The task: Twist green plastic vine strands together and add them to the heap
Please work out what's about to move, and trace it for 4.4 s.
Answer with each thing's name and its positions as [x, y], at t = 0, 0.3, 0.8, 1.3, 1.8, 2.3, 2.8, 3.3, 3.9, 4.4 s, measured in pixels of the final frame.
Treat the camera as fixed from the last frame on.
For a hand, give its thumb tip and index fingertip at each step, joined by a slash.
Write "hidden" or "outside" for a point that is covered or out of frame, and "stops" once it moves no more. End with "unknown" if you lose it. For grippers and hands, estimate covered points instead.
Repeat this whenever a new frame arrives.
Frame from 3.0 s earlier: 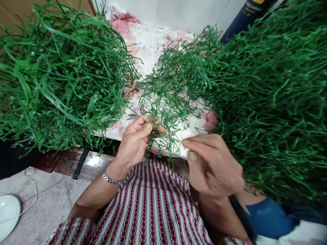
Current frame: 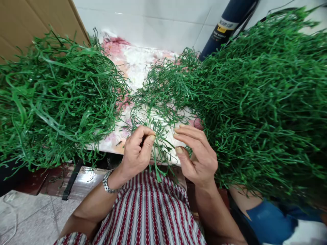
loose bunch of green vine strands: [159, 150] [159, 146] [160, 150] [154, 163] [156, 163] [153, 169] [157, 151] [158, 153] [161, 169] [158, 158]
small bundle of green vine tips: hidden hidden hidden hidden hidden hidden hidden [175, 148] [170, 161] [172, 147]
left hand: [153, 136]/[154, 138] [152, 135]/[153, 137] [155, 145]/[161, 146] [157, 151]/[162, 156] [151, 152]/[154, 160] [149, 160]/[149, 170] [160, 137]/[161, 140] [156, 147]/[160, 150] [160, 163]/[153, 170] [157, 149]/[155, 155]
right hand: [176, 147]/[173, 137] [172, 145]/[168, 134] [163, 147]/[163, 146] [167, 149]/[163, 149] [160, 156]/[165, 160] [165, 169]/[170, 175] [158, 148]/[158, 141] [162, 151]/[163, 147] [160, 166]/[164, 168] [164, 147]/[161, 147]

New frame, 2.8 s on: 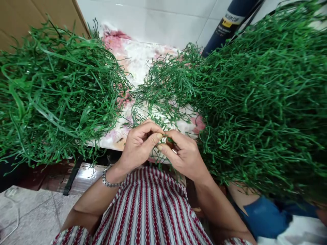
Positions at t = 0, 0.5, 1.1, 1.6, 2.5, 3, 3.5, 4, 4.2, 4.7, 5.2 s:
loose bunch of green vine strands: [159, 148] [160, 151] [163, 166] [161, 156] [148, 169] [148, 171] [155, 159] [156, 160] [151, 167] [152, 150] [156, 153]
small bundle of green vine tips: hidden [178, 145] [173, 158] [175, 144] [167, 157] [170, 164] [188, 146] [167, 149] [169, 148] [203, 142] [174, 140]
left hand: [163, 134]/[164, 137] [159, 144]/[163, 147] [162, 160]/[155, 167] [159, 146]/[157, 152] [157, 161]/[150, 168] [157, 164]/[151, 171] [156, 137]/[154, 143] [157, 140]/[160, 143] [153, 138]/[154, 144] [152, 126]/[152, 131] [165, 126]/[168, 122]
right hand: [160, 145]/[161, 138] [165, 148]/[165, 144] [162, 163]/[167, 165] [167, 144]/[164, 144] [158, 166]/[160, 168] [159, 172]/[163, 174] [178, 142]/[175, 135] [157, 148]/[160, 152] [157, 150]/[160, 156] [188, 137]/[180, 141] [161, 143]/[161, 140]

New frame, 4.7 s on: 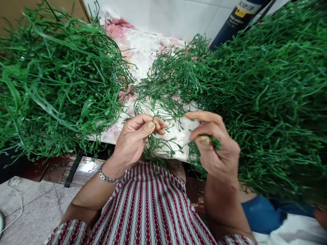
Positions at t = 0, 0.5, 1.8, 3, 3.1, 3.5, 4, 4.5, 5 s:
loose bunch of green vine strands: [157, 148] [161, 151] [149, 139] [145, 142] [145, 142] [153, 152] [158, 173] [149, 170] [163, 155]
small bundle of green vine tips: [213, 142] [180, 138] [168, 140] [162, 145] [161, 145] [167, 153] [175, 157] [187, 166] [176, 148]
left hand: [158, 122]/[158, 128] [172, 123]/[176, 118] [153, 140]/[156, 142] [151, 143]/[145, 149] [153, 144]/[146, 149] [156, 153]/[143, 159] [163, 169]/[141, 166] [156, 161]/[152, 168] [157, 147]/[157, 153]
right hand: [196, 135]/[187, 140] [166, 140]/[166, 137] [160, 139]/[157, 141] [156, 143]/[153, 144] [155, 143]/[153, 144] [159, 151]/[160, 155] [165, 164]/[169, 168] [176, 168]/[175, 174] [165, 149]/[161, 144]

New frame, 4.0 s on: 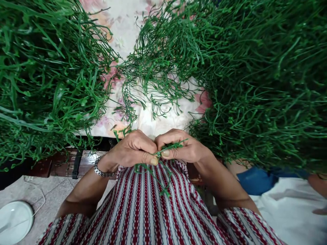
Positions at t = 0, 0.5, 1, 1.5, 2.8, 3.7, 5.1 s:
loose bunch of green vine strands: [155, 167] [144, 164] [159, 146] [158, 142] [144, 150] [151, 143] [149, 145]
small bundle of green vine tips: [173, 146] [187, 156] [174, 136] [172, 140] [184, 131] [168, 141] [170, 136]
left hand: [160, 161]/[136, 160] [150, 155]/[148, 161] [152, 136]/[153, 143] [155, 140]/[157, 143] [150, 136]/[155, 139] [155, 140]/[151, 141] [149, 138]/[157, 132]
right hand: [162, 157]/[167, 159] [174, 161]/[174, 166] [160, 139]/[157, 133] [158, 144]/[167, 145] [168, 132]/[163, 134] [156, 143]/[155, 141] [158, 135]/[157, 138]

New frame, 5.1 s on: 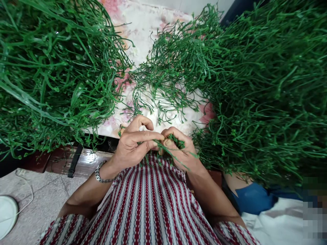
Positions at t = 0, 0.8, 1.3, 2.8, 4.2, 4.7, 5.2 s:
loose bunch of green vine strands: [156, 148] [154, 144] [154, 144] [151, 133] [154, 129] [155, 136] [152, 130]
small bundle of green vine tips: [176, 142] [166, 147] [166, 147] [177, 146] [203, 159] hidden hidden
left hand: [157, 141]/[165, 136] [153, 139]/[157, 138] [158, 142]/[152, 145] [156, 129]/[147, 138] [154, 111]/[147, 120] [157, 123]/[152, 128] [162, 116]/[160, 125]
right hand: [165, 140]/[163, 142] [158, 145]/[153, 139] [163, 146]/[158, 146] [168, 141]/[164, 142] [188, 155]/[186, 159] [266, 119]/outside [192, 156]/[192, 139]

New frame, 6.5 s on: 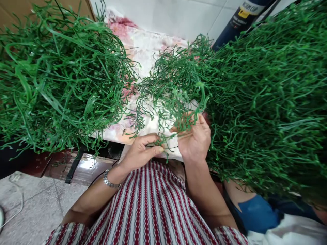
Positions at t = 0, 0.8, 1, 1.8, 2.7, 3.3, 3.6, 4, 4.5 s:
loose bunch of green vine strands: [179, 122] [165, 136] [164, 152] [153, 142] [159, 151] [163, 147] [165, 148] [162, 150] [162, 147]
left hand: [165, 147]/[164, 148] [143, 135]/[153, 133] [147, 139]/[156, 141] [155, 133]/[156, 129] [157, 146]/[163, 150] [161, 147]/[164, 147] [160, 147]/[162, 151] [159, 148]/[163, 150] [158, 147]/[159, 153]
right hand: [194, 114]/[191, 117] [186, 146]/[185, 137] [179, 154]/[177, 142] [161, 152]/[156, 153] [168, 152]/[165, 146] [167, 149]/[165, 146] [170, 144]/[169, 146] [168, 144]/[166, 145] [165, 150]/[164, 146]

